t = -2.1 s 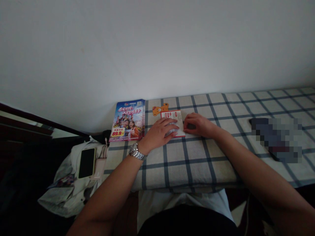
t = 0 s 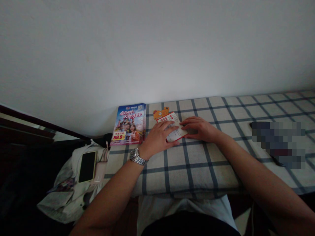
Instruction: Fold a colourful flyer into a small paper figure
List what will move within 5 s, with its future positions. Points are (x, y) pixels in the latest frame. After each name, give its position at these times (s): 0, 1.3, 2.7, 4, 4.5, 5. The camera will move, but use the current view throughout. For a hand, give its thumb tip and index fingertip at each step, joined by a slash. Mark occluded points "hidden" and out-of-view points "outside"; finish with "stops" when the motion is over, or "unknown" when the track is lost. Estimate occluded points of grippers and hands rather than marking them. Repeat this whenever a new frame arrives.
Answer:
left hand: (179, 143)/(180, 128) (174, 132)/(174, 129) (172, 130)/(172, 122) (172, 129)/(174, 126) stops
right hand: (185, 137)/(183, 132) (187, 128)/(187, 128) (182, 129)/(180, 123) (182, 129)/(184, 126) (182, 127)/(183, 126) (182, 125)/(182, 124)

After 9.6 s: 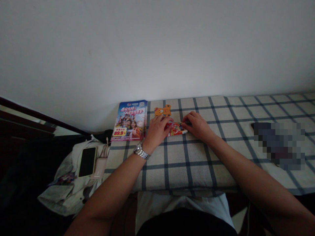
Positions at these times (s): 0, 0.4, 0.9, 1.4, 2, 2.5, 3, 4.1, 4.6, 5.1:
left hand: (172, 126)/(173, 122) (172, 127)/(172, 125) (174, 127)/(173, 127) (182, 133)/(182, 128) (180, 137)/(182, 129) (178, 131)/(181, 128) stops
right hand: (182, 124)/(183, 123) (182, 124)/(183, 124) (182, 125)/(183, 124) (182, 124)/(183, 123) (182, 124)/(183, 123) (184, 123)/(184, 123) (190, 131)/(190, 133) (187, 131)/(189, 134) (188, 127)/(190, 130) (184, 129)/(184, 123)

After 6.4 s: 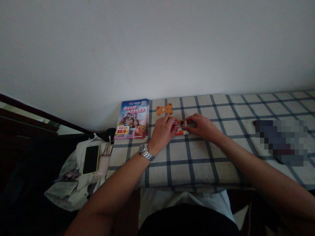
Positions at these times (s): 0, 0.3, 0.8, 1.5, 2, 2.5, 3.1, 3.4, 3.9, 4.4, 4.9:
small red and white folded flyer: (178, 127) (176, 124) (176, 124) (180, 128) (183, 131) stops
right hand: (185, 128)/(185, 123) (185, 125)/(185, 123) (183, 121)/(187, 120) (184, 120)/(184, 118) (183, 122)/(183, 123) (183, 124)/(184, 124) stops

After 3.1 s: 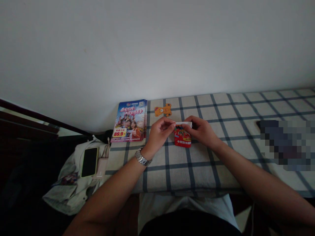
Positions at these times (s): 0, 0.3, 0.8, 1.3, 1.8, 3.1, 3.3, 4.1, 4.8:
right hand: (182, 126)/(183, 126) (181, 127)/(182, 126) (181, 126)/(184, 127) (181, 126)/(183, 127) (181, 127)/(182, 127) (186, 121)/(186, 123) stops

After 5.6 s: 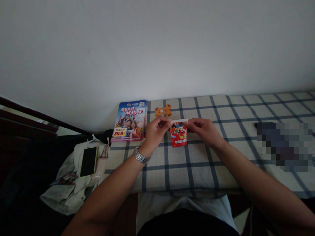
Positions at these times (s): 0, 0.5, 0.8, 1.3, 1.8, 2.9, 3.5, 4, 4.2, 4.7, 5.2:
small red and white folded flyer: (179, 133) (179, 133) (178, 132) (179, 132) (179, 129) (179, 125) (179, 125) (176, 124) (176, 124) (176, 123) (181, 132)
left hand: (173, 122)/(171, 123) (173, 122)/(170, 123) (172, 121)/(169, 122) (172, 121)/(169, 122) (171, 120)/(169, 122) (169, 119)/(166, 121) (167, 118)/(165, 120) (166, 117)/(163, 119) (166, 117)/(163, 119) (165, 117)/(162, 118) (173, 122)/(170, 124)
right hand: (185, 124)/(183, 127) (185, 123)/(182, 125) (184, 125)/(180, 127) (184, 124)/(181, 128) (183, 126)/(182, 130) (185, 124)/(182, 127) (185, 124)/(181, 127) (184, 126)/(182, 131) (185, 125)/(183, 131) (185, 126)/(182, 131) (190, 119)/(184, 124)

